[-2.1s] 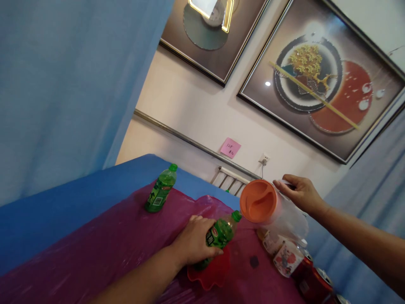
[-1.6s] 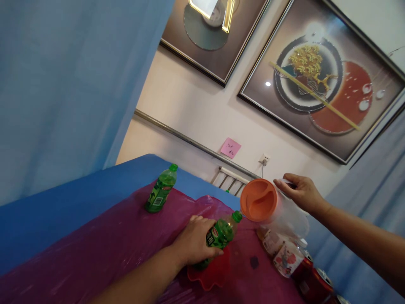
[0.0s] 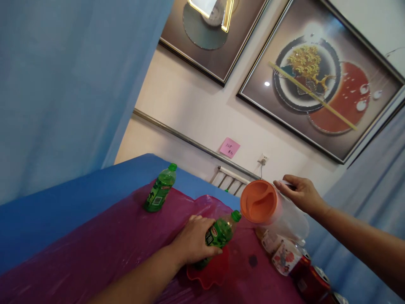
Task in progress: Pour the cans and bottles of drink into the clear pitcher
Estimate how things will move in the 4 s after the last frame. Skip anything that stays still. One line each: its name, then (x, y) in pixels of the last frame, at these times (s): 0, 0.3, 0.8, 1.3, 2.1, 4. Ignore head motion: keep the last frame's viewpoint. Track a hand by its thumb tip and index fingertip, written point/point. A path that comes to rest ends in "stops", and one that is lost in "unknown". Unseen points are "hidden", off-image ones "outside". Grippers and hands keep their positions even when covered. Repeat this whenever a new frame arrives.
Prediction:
clear pitcher with orange lid: (275, 210) (275, 210) (275, 210) (274, 212) hidden (265, 233)
green plastic tea bottle: (219, 238) (219, 238) (219, 238) (219, 238) (218, 226) (315, 269)
left hand: (221, 255)/(219, 232) (221, 255)/(220, 230) (221, 256)/(219, 231) (220, 254)/(218, 233) (219, 236)/(217, 217) unknown

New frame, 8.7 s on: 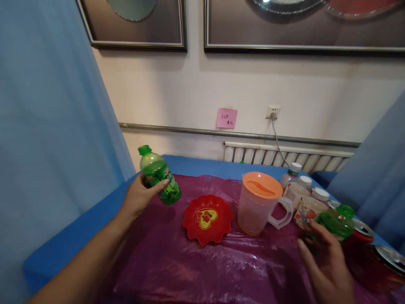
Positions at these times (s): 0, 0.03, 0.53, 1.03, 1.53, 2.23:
clear pitcher with orange lid: (258, 204) (258, 204) (254, 204) (256, 182) (248, 166) (240, 162)
green plastic tea bottle: (159, 176) (164, 176) (200, 185) (203, 199) (207, 202) (206, 204)
left hand: (169, 180)/(161, 172) (174, 181)/(165, 172) (205, 190)/(201, 180) (205, 203)/(202, 187) (206, 208)/(204, 191) (205, 210)/(205, 192)
right hand: (296, 245)/(306, 226) (298, 237)/(311, 219) (281, 201)/(275, 209) (276, 153)/(284, 171) (249, 135)/(269, 144) (234, 138)/(254, 142)

